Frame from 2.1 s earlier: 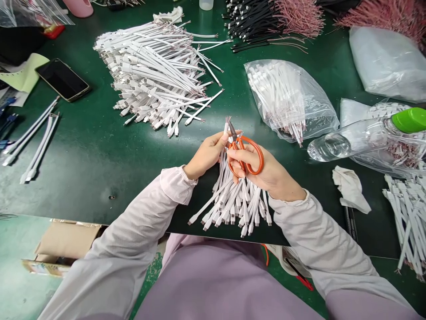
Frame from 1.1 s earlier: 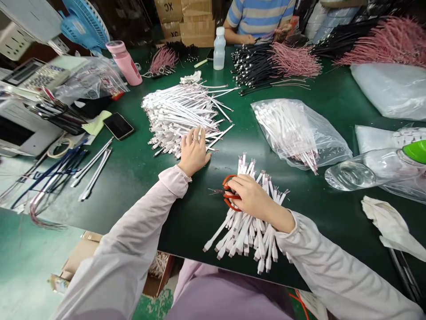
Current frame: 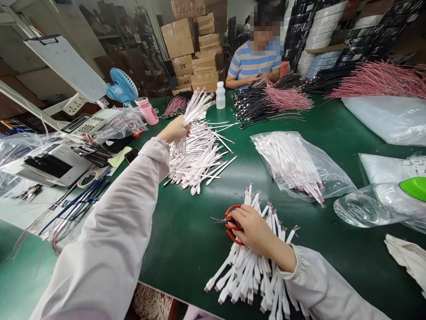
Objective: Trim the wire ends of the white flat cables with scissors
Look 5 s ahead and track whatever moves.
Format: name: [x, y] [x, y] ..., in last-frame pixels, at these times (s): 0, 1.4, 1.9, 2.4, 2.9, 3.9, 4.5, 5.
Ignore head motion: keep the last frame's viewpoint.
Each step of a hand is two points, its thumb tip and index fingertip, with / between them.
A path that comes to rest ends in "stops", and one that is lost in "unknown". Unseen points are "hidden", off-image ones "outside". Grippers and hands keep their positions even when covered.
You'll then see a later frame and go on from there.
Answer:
orange-handled scissors: [231, 223] [236, 222] [262, 202] [259, 196] [257, 197] [258, 201] [262, 200] [261, 198]
bundle of white flat cables: [194, 108] [168, 189] [226, 225] [224, 224] [224, 225] [227, 226] stops
left hand: [191, 129]/[192, 126] [179, 170]/[178, 166] [245, 208]/[241, 203] [240, 200]/[237, 202] [240, 202]/[235, 203] [247, 205]/[244, 201] [248, 206]/[241, 205] [247, 205]/[240, 207]
right hand: [234, 223]/[230, 223] [237, 223]/[241, 230] [251, 198]/[246, 189] [263, 196]/[256, 194] [262, 197]/[256, 193] [253, 200]/[244, 195] [256, 199]/[251, 196] [245, 198]/[245, 201]

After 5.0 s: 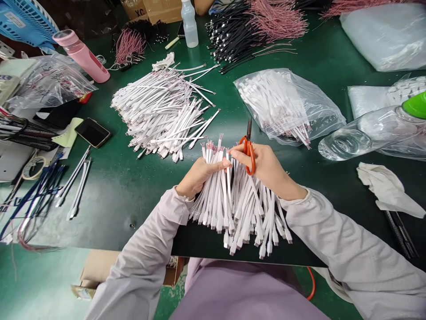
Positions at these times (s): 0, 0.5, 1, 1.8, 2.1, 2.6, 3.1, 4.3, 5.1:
right hand: [231, 154]/[231, 158] [227, 156]/[230, 159] [225, 159]/[230, 160] [227, 158]/[231, 160] [232, 154]/[229, 147] [247, 149]/[240, 144] [239, 155]/[234, 154] [246, 159]/[237, 161] [241, 158]/[235, 157]

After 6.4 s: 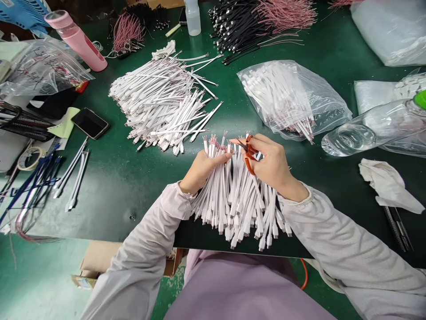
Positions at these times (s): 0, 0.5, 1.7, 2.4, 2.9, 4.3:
orange-handled scissors: [249, 153] [254, 145] [247, 152] [247, 150] [246, 152] [258, 148]
left hand: [235, 154]/[228, 154] [239, 157]/[234, 156] [232, 152]/[226, 155] [231, 152]/[226, 152] [231, 153]/[226, 154] [234, 165]/[233, 156]
right hand: [245, 150]/[231, 150] [236, 147]/[239, 151] [252, 150]/[244, 151] [251, 150]/[243, 151] [254, 150]/[246, 150] [248, 146]/[247, 151]

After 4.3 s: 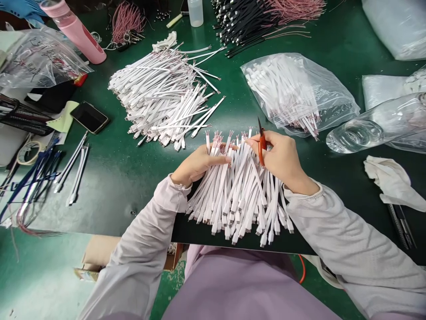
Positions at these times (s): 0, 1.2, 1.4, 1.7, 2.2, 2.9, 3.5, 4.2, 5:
orange-handled scissors: [262, 144] [252, 154] [254, 152] [259, 146] [251, 153] [249, 149] [250, 153] [230, 171] [224, 185]
left hand: [237, 160]/[236, 152] [237, 152]/[229, 155] [237, 152]/[228, 157] [239, 154]/[233, 153] [238, 158]/[228, 155] [236, 158]/[231, 153] [234, 154]/[227, 160] [228, 160]/[229, 160] [224, 158]/[227, 156]
right hand: [251, 142]/[249, 146] [246, 150]/[234, 145] [243, 149]/[236, 146] [243, 145]/[238, 136] [243, 151]/[232, 148] [232, 150]/[237, 152] [239, 150]/[235, 152] [229, 170]/[226, 176] [230, 177]/[221, 180]

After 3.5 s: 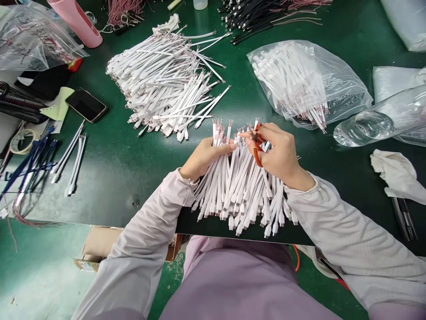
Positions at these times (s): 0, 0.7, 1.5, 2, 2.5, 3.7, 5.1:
orange-handled scissors: [257, 144] [236, 162] [229, 177] [226, 176] [261, 142] [253, 145] [248, 148]
left hand: [241, 144]/[232, 151] [234, 151]/[235, 150] [229, 150]/[232, 147] [228, 149]/[232, 147] [238, 157]/[239, 148] [240, 148]/[235, 149] [236, 140]/[231, 143]
right hand: [246, 140]/[241, 142] [235, 161]/[231, 167] [235, 169]/[226, 172] [235, 166]/[227, 171] [254, 139]/[245, 134] [255, 141]/[241, 138] [236, 146]/[250, 152]

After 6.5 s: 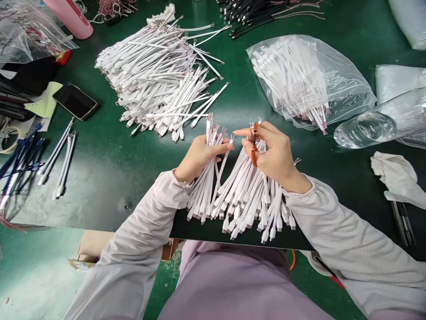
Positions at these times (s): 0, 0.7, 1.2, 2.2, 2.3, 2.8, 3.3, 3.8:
orange-handled scissors: [254, 143] [259, 140] [261, 138] [255, 139] [251, 142] [253, 146] [253, 148] [256, 143]
left hand: [236, 146]/[229, 146] [233, 145]/[230, 149] [242, 147]/[233, 152] [231, 136]/[226, 137] [231, 135]/[226, 139] [233, 134]/[229, 137] [236, 135]/[229, 138] [237, 135]/[232, 138]
right hand: [245, 142]/[234, 139] [248, 138]/[252, 143] [239, 135]/[246, 144] [241, 144]/[243, 132] [247, 144]/[248, 140] [254, 148]/[257, 154] [255, 149]/[264, 155] [254, 143]/[269, 153]

